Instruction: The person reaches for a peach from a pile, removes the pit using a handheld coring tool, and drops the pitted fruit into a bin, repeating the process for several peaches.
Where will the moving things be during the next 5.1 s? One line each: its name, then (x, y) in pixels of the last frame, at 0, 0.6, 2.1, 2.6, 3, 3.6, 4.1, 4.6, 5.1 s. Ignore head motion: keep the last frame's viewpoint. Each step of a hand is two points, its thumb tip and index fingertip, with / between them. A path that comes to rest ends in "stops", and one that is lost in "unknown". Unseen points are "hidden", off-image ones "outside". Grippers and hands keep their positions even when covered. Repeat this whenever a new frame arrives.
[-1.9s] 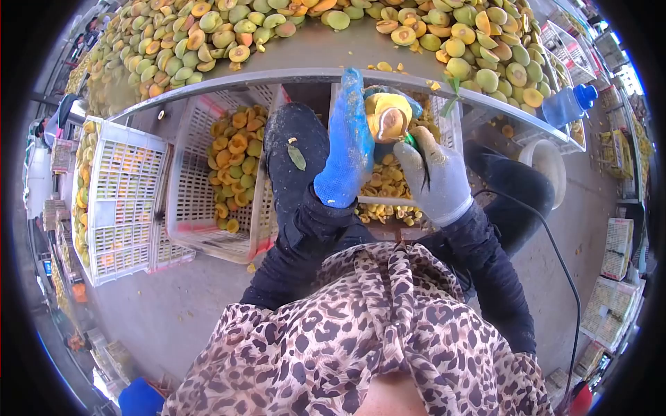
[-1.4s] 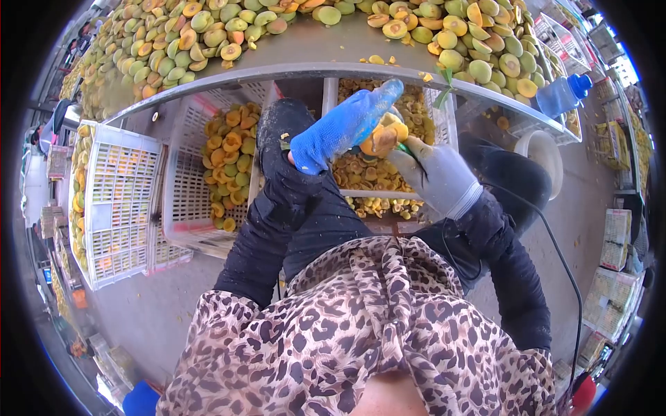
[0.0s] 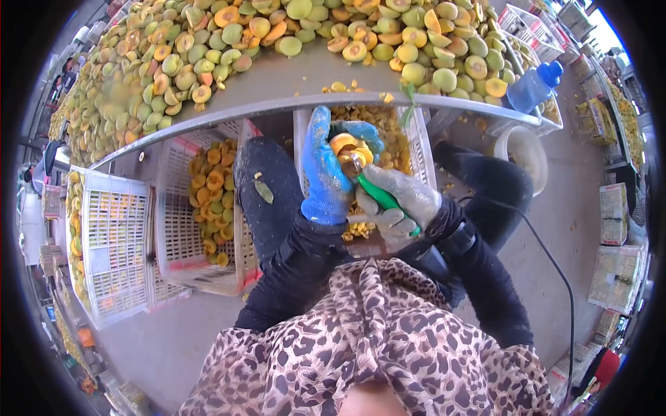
green-handled coring tool: (373, 189) (404, 167) (372, 182) (387, 124) (373, 121) (377, 181) (379, 169) (367, 134) (400, 143)
yellow peach half: (351, 154) (285, 141) hidden hidden hidden hidden hidden hidden hidden
green-yellow peach half: hidden hidden (357, 44) (356, 62) (357, 105) (352, 140) (339, 118) (342, 142) hidden
left hand: (320, 111)/(363, 129) (275, 122)/(290, 121) (350, 45)/(352, 24) (359, 58)/(359, 62) (313, 72)/(365, 81) (346, 87)/(373, 126) (324, 95)/(349, 96) (326, 124)/(332, 127) (241, 52)/(238, 42)
right hand: (369, 169)/(375, 209) (409, 148)/(412, 194) (370, 183)/(380, 182) (387, 131)/(388, 133) (367, 125)/(367, 133) (368, 153)/(374, 193) (383, 142)/(375, 183) (379, 138)/(385, 133) (393, 148)/(406, 148)

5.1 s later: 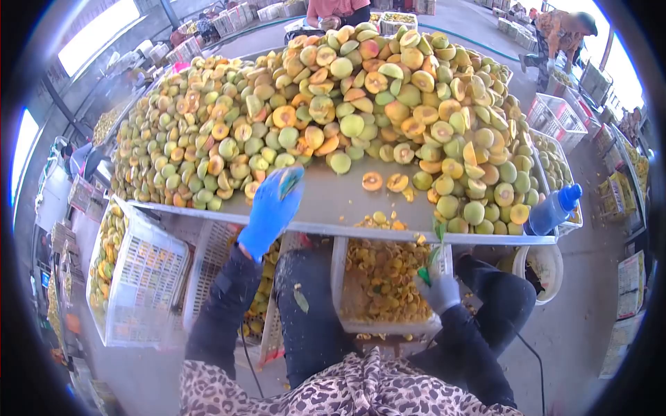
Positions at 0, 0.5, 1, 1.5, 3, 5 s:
green-handled coring tool: (425, 274) (424, 274) (417, 274) (418, 276) (407, 250) (436, 254)
orange peach half: hidden hidden hidden hidden (390, 240) (388, 296)
left hand: (300, 185)/(297, 172) (402, 59)/(390, 51) (395, 124)/(386, 114) (362, 46)/(357, 35) (368, 228)/(395, 205) (372, 278)/(377, 271)
right hand: (417, 278)/(429, 277) (415, 277)/(424, 272) (412, 281)/(419, 271) (412, 281)/(419, 275) (401, 258)/(400, 261) (429, 260)/(442, 261)

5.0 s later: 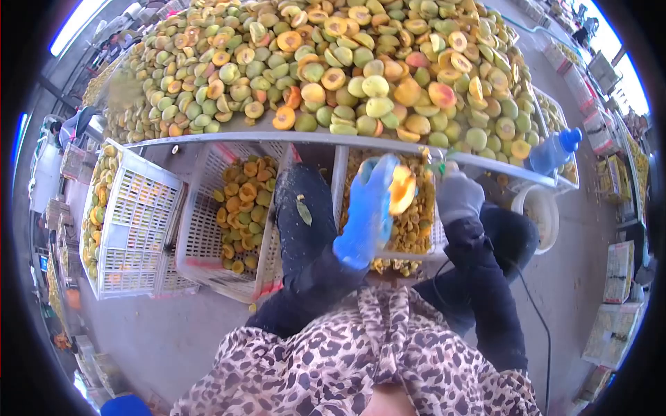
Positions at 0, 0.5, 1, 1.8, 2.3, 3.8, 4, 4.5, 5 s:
green-handled coring tool: (442, 168) (401, 204) (396, 202) (438, 138) (425, 178) (394, 205) (400, 213) (398, 201) (395, 216)
large yellow peach half: hidden hidden hidden (423, 120) (404, 159) (381, 182) (385, 177) (379, 185) (388, 181)
left hand: (384, 167)/(388, 164) (334, 47)/(332, 37) (389, 7)/outside (404, 88)/(425, 90) (388, 130)/(404, 122) (351, 158)/(388, 151) (343, 153)/(387, 141) (358, 161)/(387, 154) (366, 145)/(395, 159)
right hand: (435, 173)/(447, 177) (398, 205)/(410, 209) (395, 202)/(405, 205) (436, 145)/(433, 146) (420, 183)/(427, 187) (393, 200)/(390, 222) (402, 195)/(390, 219) (389, 204)/(393, 211) (393, 196)/(399, 234)

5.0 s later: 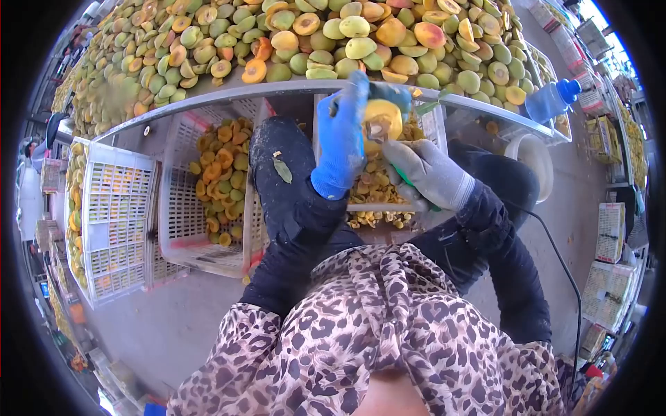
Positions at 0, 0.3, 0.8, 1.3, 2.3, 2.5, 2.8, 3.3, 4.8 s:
green-handled coring tool: (393, 161) (401, 173) (397, 169) (402, 154) (394, 134) (426, 120) (398, 147) (413, 95) (397, 142)
large yellow peach half: (382, 122) (388, 131) (390, 129) (337, 99) (374, 153) (336, 167) hidden hidden hidden
pale green peach half: (360, 48) (360, 48) (360, 48) (360, 48) (360, 48) (360, 48) (360, 48) (357, 55) (380, 120)
left hand: (352, 80)/(387, 96) (376, 90)/(396, 106) (376, 98)/(393, 103) (305, 94)/(332, 77) (374, 135)/(383, 129) (319, 146)/(327, 139) (317, 60)/(298, 42) (344, 28)/(367, 33) (368, 98)/(385, 86)
right hand: (390, 138)/(400, 183) (392, 147)/(405, 187) (397, 147)/(398, 192) (396, 149)/(399, 162) (399, 138)/(412, 131) (422, 123)/(434, 120) (392, 152)/(403, 149) (409, 103)/(411, 105) (388, 149)/(402, 149)

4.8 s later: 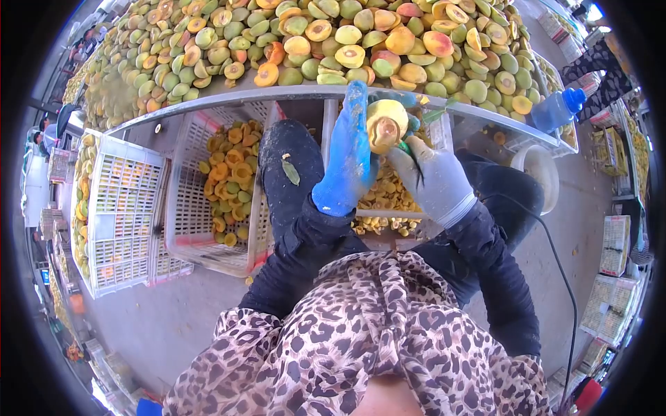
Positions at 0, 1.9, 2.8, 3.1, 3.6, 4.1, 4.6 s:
green-handled coring tool: (403, 147) (418, 137) (390, 166) (402, 153) (402, 121) (395, 163) (405, 185)
pale green peach half: (386, 125) (365, 122) hidden hidden hidden hidden hidden
pale green peach half: (351, 56) (351, 56) (351, 53) (365, 51) (383, 101) (378, 127) (388, 148)
left hand: (375, 102)/(392, 92) (350, 102)/(360, 90) (357, 54)/(333, 48) (375, 52)/(364, 44) (355, 72)/(385, 68) (387, 118)/(360, 71) (377, 101)/(399, 114)
right hand: (393, 153)/(407, 153) (409, 137)/(424, 146) (387, 170)/(397, 166) (398, 159)/(404, 158) (396, 126)/(405, 137) (393, 151)/(390, 176) (400, 169)/(404, 207)

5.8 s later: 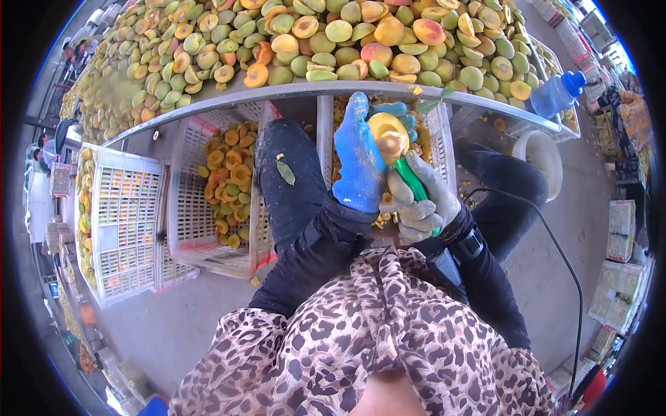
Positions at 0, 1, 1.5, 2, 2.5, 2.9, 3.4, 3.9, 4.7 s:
green-handled coring tool: (406, 172) (386, 126) (432, 147) (392, 184) (412, 96) (401, 125) (397, 156) (392, 174) (420, 137)
pale green peach half: (386, 137) (353, 128) (226, 138) hidden hidden hidden hidden hidden hidden
pale green peach half: (338, 31) (338, 31) (338, 31) (339, 30) (360, 52) (377, 105) (375, 147) (368, 131) (355, 127)
left hand: (353, 99)/(390, 104) (351, 108)/(353, 105) (251, 123)/(248, 127) (337, 37)/(330, 11) (345, 26)/(376, 34) (354, 61)/(387, 79) (380, 132)/(377, 95) (344, 90)/(396, 114) (333, 102)/(350, 102)
right hand: (414, 150)/(411, 194) (381, 135)/(400, 133) (421, 148)/(434, 147) (388, 186)/(401, 186) (405, 106)/(413, 102) (389, 132)/(411, 134) (392, 162)/(411, 160) (386, 156)/(389, 188) (410, 137)/(419, 154)

